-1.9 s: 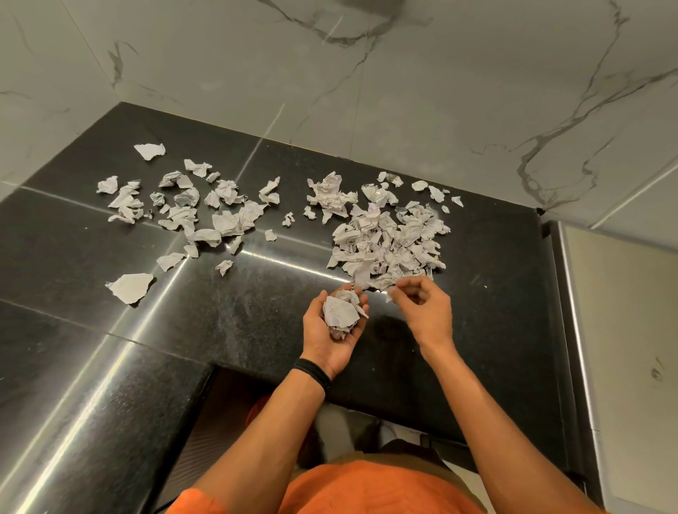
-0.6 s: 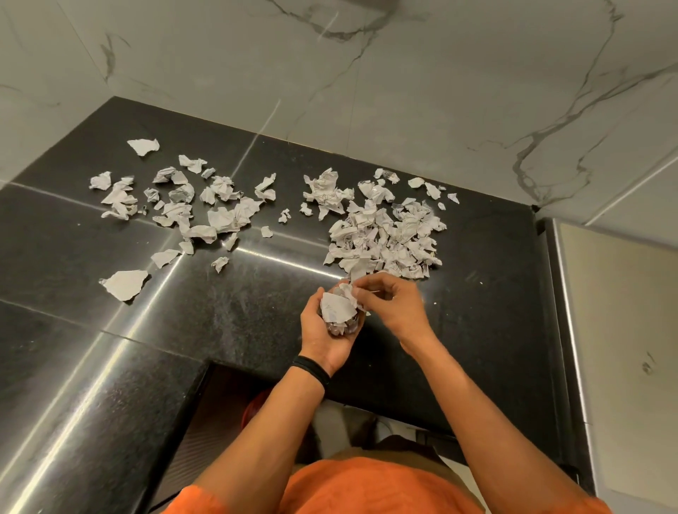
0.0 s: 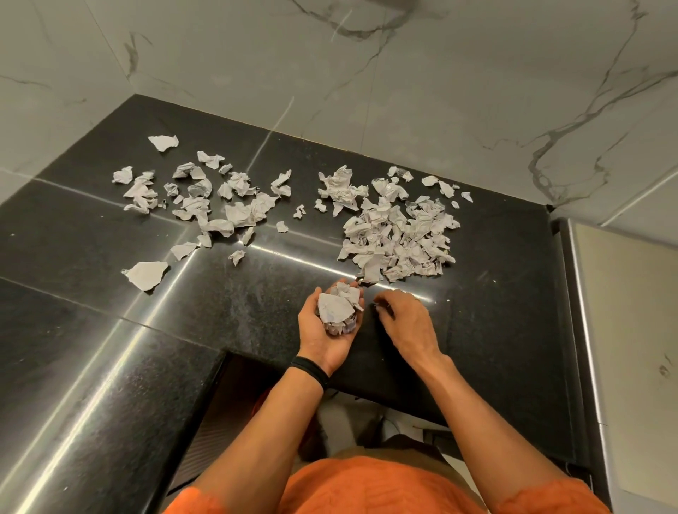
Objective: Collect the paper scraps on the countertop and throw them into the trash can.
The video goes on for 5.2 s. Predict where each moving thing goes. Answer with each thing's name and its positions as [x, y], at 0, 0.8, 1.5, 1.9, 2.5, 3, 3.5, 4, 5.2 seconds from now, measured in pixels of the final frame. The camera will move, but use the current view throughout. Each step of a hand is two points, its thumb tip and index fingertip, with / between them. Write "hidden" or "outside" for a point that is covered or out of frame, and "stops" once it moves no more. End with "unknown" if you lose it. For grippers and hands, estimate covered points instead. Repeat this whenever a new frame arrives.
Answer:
handful of white paper scraps: [339, 308] [342, 311] [294, 408] [292, 438] [291, 417] [291, 417] [291, 417] hidden hidden
left hand: [324, 292]/[347, 286] [321, 296]/[346, 290] [276, 428]/[283, 403] [275, 457]/[286, 438] [269, 443]/[280, 428] [261, 466]/[274, 445] [253, 513]/[277, 463] [300, 353]/[322, 334] [326, 248]/[339, 248]
right hand: [378, 307]/[375, 300] [371, 283]/[366, 277] [319, 418]/[308, 421] [296, 437]/[289, 435] [293, 422]/[290, 422] [291, 438]/[285, 442] [319, 460]/[302, 459] [359, 367]/[347, 359] [383, 253]/[388, 237]

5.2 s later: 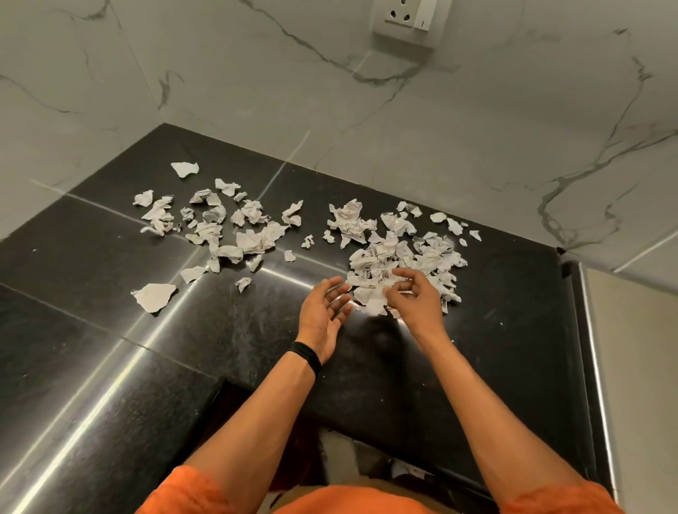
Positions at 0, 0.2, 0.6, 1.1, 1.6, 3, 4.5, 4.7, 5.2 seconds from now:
handful of white paper scraps: hidden [362, 304] [327, 308] [340, 314] [323, 319] [350, 325] [347, 322] [350, 321] [357, 322]
left hand: [330, 281]/[344, 282] [340, 275]/[362, 281] [309, 285]/[329, 284] [324, 287]/[342, 290] [308, 294]/[328, 293] [336, 305]/[354, 299] [332, 300]/[350, 294] [340, 296]/[355, 293] [348, 299]/[365, 294]
right hand: [387, 290]/[393, 274] [369, 292]/[374, 275] [368, 295]/[369, 286] [362, 285]/[362, 287] [359, 310]/[353, 302] [377, 319]/[377, 320] [379, 301]/[380, 297] [371, 299]/[374, 292] [389, 339]/[386, 324]

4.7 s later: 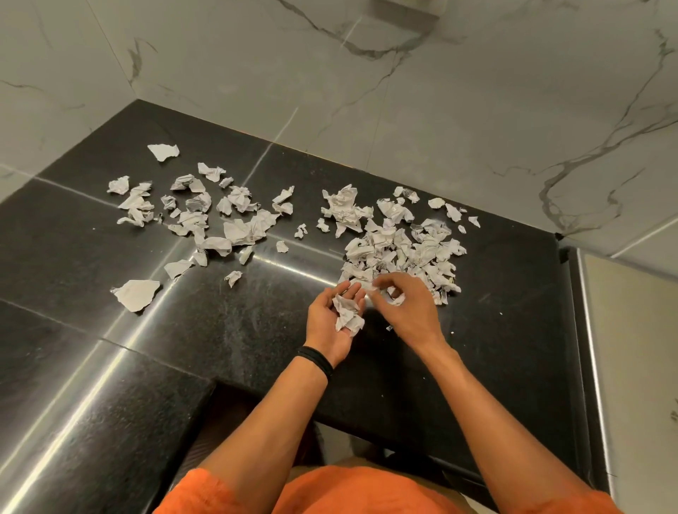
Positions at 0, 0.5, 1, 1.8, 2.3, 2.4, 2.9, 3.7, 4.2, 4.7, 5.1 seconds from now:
handful of white paper scraps: [347, 315] [356, 316] [363, 318] [366, 315] [360, 315] [357, 315] [367, 313] [365, 313] [360, 316] [375, 309] [371, 312]
left hand: [337, 290]/[352, 286] [345, 292]/[363, 286] [358, 293]/[374, 287] [364, 291]/[376, 286] [354, 294]/[368, 287] [350, 294]/[367, 287] [362, 292]/[375, 286] [360, 290]/[375, 284] [353, 295]/[370, 289] [371, 287]/[386, 282] [366, 291]/[381, 285]
right hand: [370, 293]/[373, 286] [389, 333]/[386, 318] [372, 306]/[368, 300] [393, 291]/[394, 287] [403, 304]/[396, 294] [402, 302]/[398, 296] [391, 286]/[386, 284] [397, 280]/[393, 274] [401, 292]/[404, 288] [404, 290]/[402, 287] [416, 298]/[419, 297]

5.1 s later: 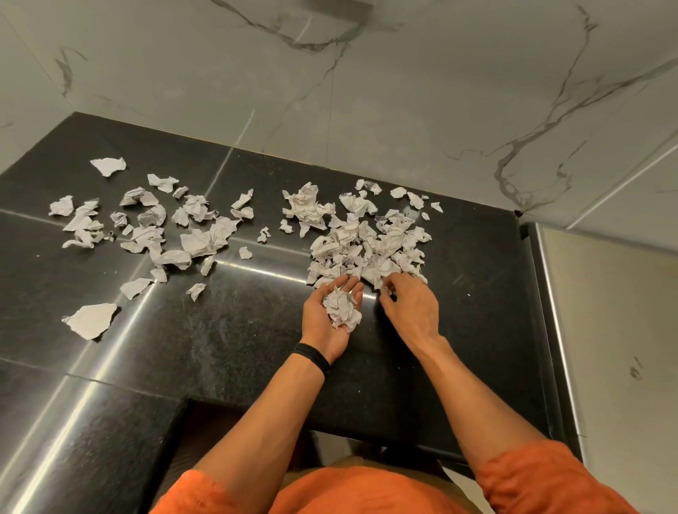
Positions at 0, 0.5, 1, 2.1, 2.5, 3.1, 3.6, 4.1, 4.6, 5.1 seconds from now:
left hand: [334, 288]/[349, 281] [336, 280]/[357, 277] [326, 289]/[348, 284] [320, 292]/[342, 285] [321, 291]/[343, 283] [335, 294]/[353, 286] [334, 290]/[351, 281] [321, 294]/[342, 284] [330, 288]/[351, 279] [319, 293]/[340, 284]
right hand: [384, 289]/[388, 288] [356, 304]/[362, 297] [395, 291]/[398, 281] [361, 288]/[359, 279] [347, 295]/[347, 286] [379, 306]/[382, 292] [345, 309]/[348, 302] [369, 284]/[369, 283] [364, 280]/[365, 283] [374, 274]/[376, 271]

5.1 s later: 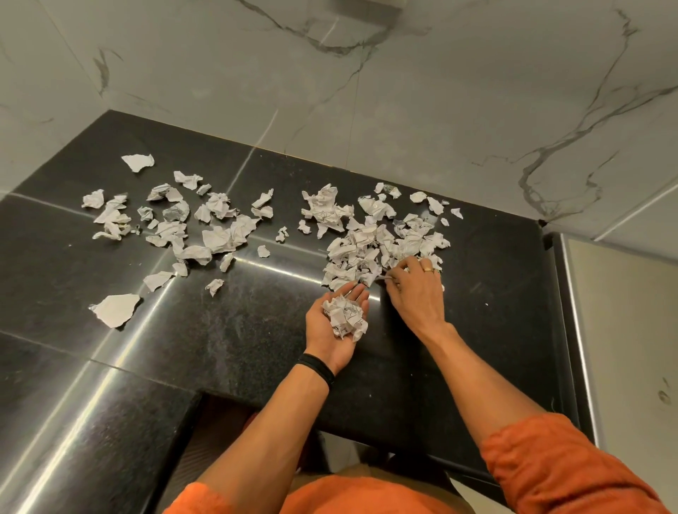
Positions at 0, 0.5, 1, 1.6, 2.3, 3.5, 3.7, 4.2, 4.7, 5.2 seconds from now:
handful of white paper scraps: [344, 317] [364, 314] [355, 317] [372, 315] [357, 318] [362, 317] [363, 317] [363, 313] [330, 369] outside
left hand: [334, 295]/[355, 287] [355, 290]/[373, 286] [344, 297]/[364, 289] [363, 291]/[384, 288] [345, 294]/[365, 289] [350, 295]/[370, 290] [355, 292]/[374, 290] [351, 292]/[371, 285] [304, 351]/[326, 336] outside/[278, 507]
right hand: [390, 278]/[392, 276] [411, 282]/[407, 282] [402, 291]/[401, 287] [391, 299]/[392, 294] [394, 292]/[394, 284] [397, 303]/[403, 290] [374, 306]/[380, 297] [392, 289]/[388, 282] [338, 333]/[326, 328] [295, 508]/[280, 500]

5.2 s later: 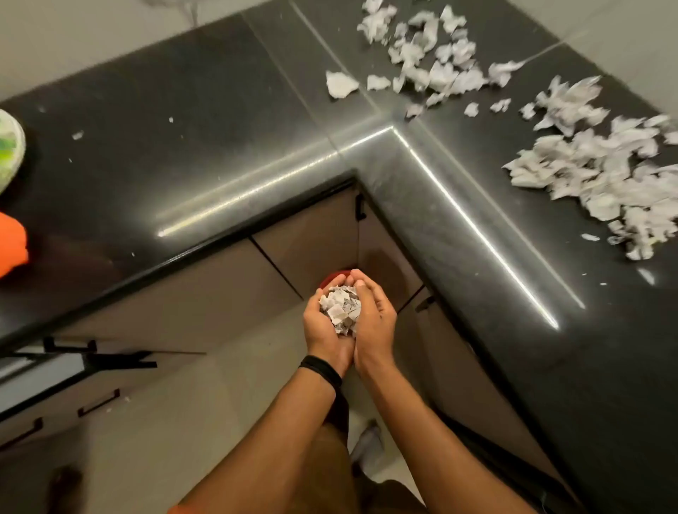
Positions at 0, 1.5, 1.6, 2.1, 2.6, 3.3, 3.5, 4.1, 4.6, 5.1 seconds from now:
crumpled white paper scrap: hidden hidden hidden hidden hidden hidden [654, 224] [643, 236] [594, 205] [579, 200]
left hand: [325, 291]/[346, 283] [319, 293]/[332, 290] [316, 284]/[331, 281] [369, 237]/[399, 234] [557, 204]/[578, 215] [578, 161]/[598, 182] [587, 169]/[602, 185] [592, 178]/[617, 196] [599, 175]/[634, 192] [591, 167]/[617, 189]
right hand: [358, 290]/[352, 278] [342, 292]/[338, 291] [336, 281]/[334, 279] [415, 257]/[408, 245] [599, 247]/[599, 235] [595, 233]/[589, 229] [605, 224]/[603, 220] [636, 229]/[647, 225] [661, 186]/[656, 190] [625, 233]/[624, 229]

